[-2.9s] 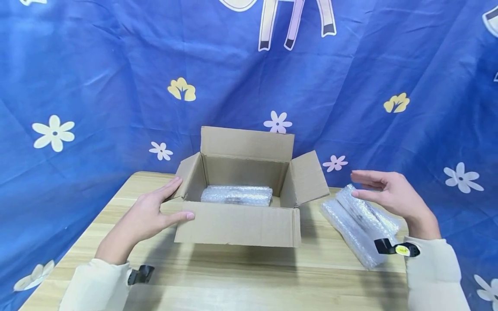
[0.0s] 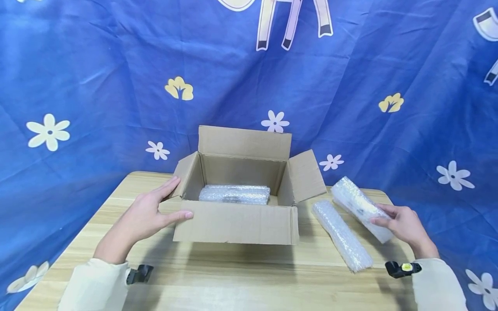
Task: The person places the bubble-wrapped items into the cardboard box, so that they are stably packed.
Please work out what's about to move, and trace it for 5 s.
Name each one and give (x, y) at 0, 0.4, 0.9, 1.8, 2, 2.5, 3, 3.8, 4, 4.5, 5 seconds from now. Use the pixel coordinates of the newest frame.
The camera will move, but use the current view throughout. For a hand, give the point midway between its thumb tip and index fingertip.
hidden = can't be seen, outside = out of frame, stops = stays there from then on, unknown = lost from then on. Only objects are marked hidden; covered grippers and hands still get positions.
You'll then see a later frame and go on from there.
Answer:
bubble-wrapped item with dark marking: (363, 209) (367, 196) (369, 177) (330, 151) (315, 149) (282, 151) (254, 160) (239, 185) (237, 188) (240, 192) (237, 201)
right hand: (360, 213) (367, 202) (370, 183) (333, 153) (318, 150) (285, 150) (254, 158) (234, 180) (233, 185) (231, 193) (237, 201)

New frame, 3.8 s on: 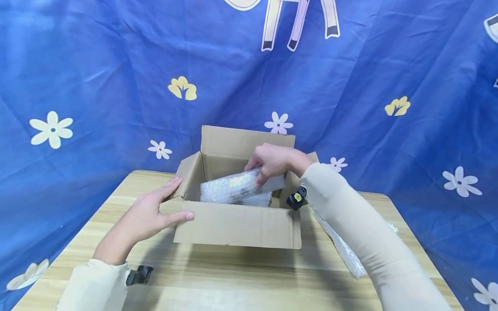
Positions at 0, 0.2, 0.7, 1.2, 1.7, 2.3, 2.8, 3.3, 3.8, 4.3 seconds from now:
bubble-wrapped item with dark marking: (241, 186) (240, 190) (242, 194) (239, 202) stops
right hand: (237, 181) (236, 186) (234, 194) (240, 203) (243, 184) (274, 171) (313, 173) (334, 185) (338, 204) (339, 223)

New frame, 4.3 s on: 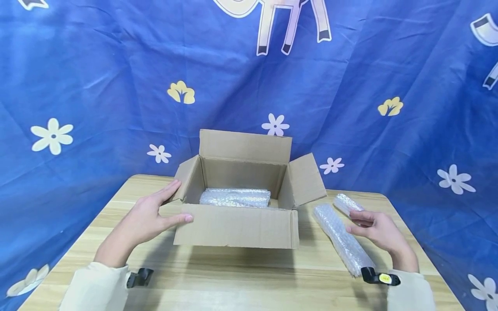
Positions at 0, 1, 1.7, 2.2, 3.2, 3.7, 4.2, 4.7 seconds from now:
long white bubble-wrapped item: (343, 239) (341, 238) (340, 236) (347, 228) (370, 185) (360, 170) (326, 158) (286, 152)
right hand: (336, 221) (331, 241) (332, 240) (339, 231) (364, 191) (355, 175) (323, 161) (284, 153)

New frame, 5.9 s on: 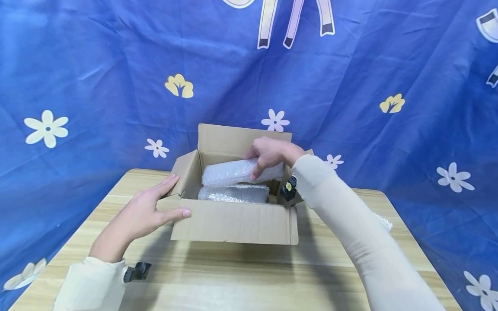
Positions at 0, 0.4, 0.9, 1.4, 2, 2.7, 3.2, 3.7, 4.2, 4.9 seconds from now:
long white bubble-wrapped item: (242, 172) (235, 181) stops
right hand: (235, 171) (225, 177) (228, 172) (240, 166) (264, 163) (304, 164) (331, 171) (345, 184) (352, 197) (356, 211)

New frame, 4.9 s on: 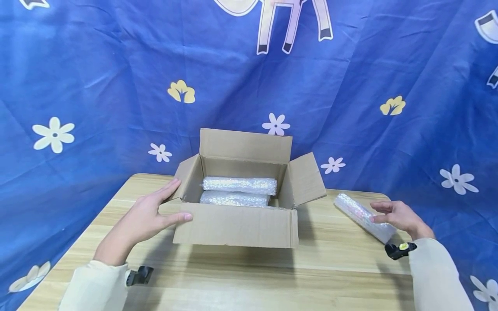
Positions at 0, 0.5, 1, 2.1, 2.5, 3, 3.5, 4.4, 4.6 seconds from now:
pink bubble-wrapped item: (365, 218) (364, 218) (362, 218) (369, 198) (368, 185) (366, 172) (341, 158) (286, 154) (273, 156)
right hand: (358, 214) (355, 220) (352, 222) (361, 200) (365, 188) (365, 174) (340, 159) (284, 155) (272, 156)

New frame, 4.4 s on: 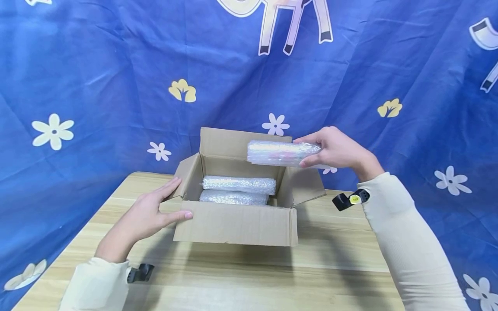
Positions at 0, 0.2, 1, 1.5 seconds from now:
pink bubble-wrapped item: (289, 154) (277, 155) (250, 167) (237, 179)
right hand: (284, 155) (273, 156) (245, 169) (234, 177)

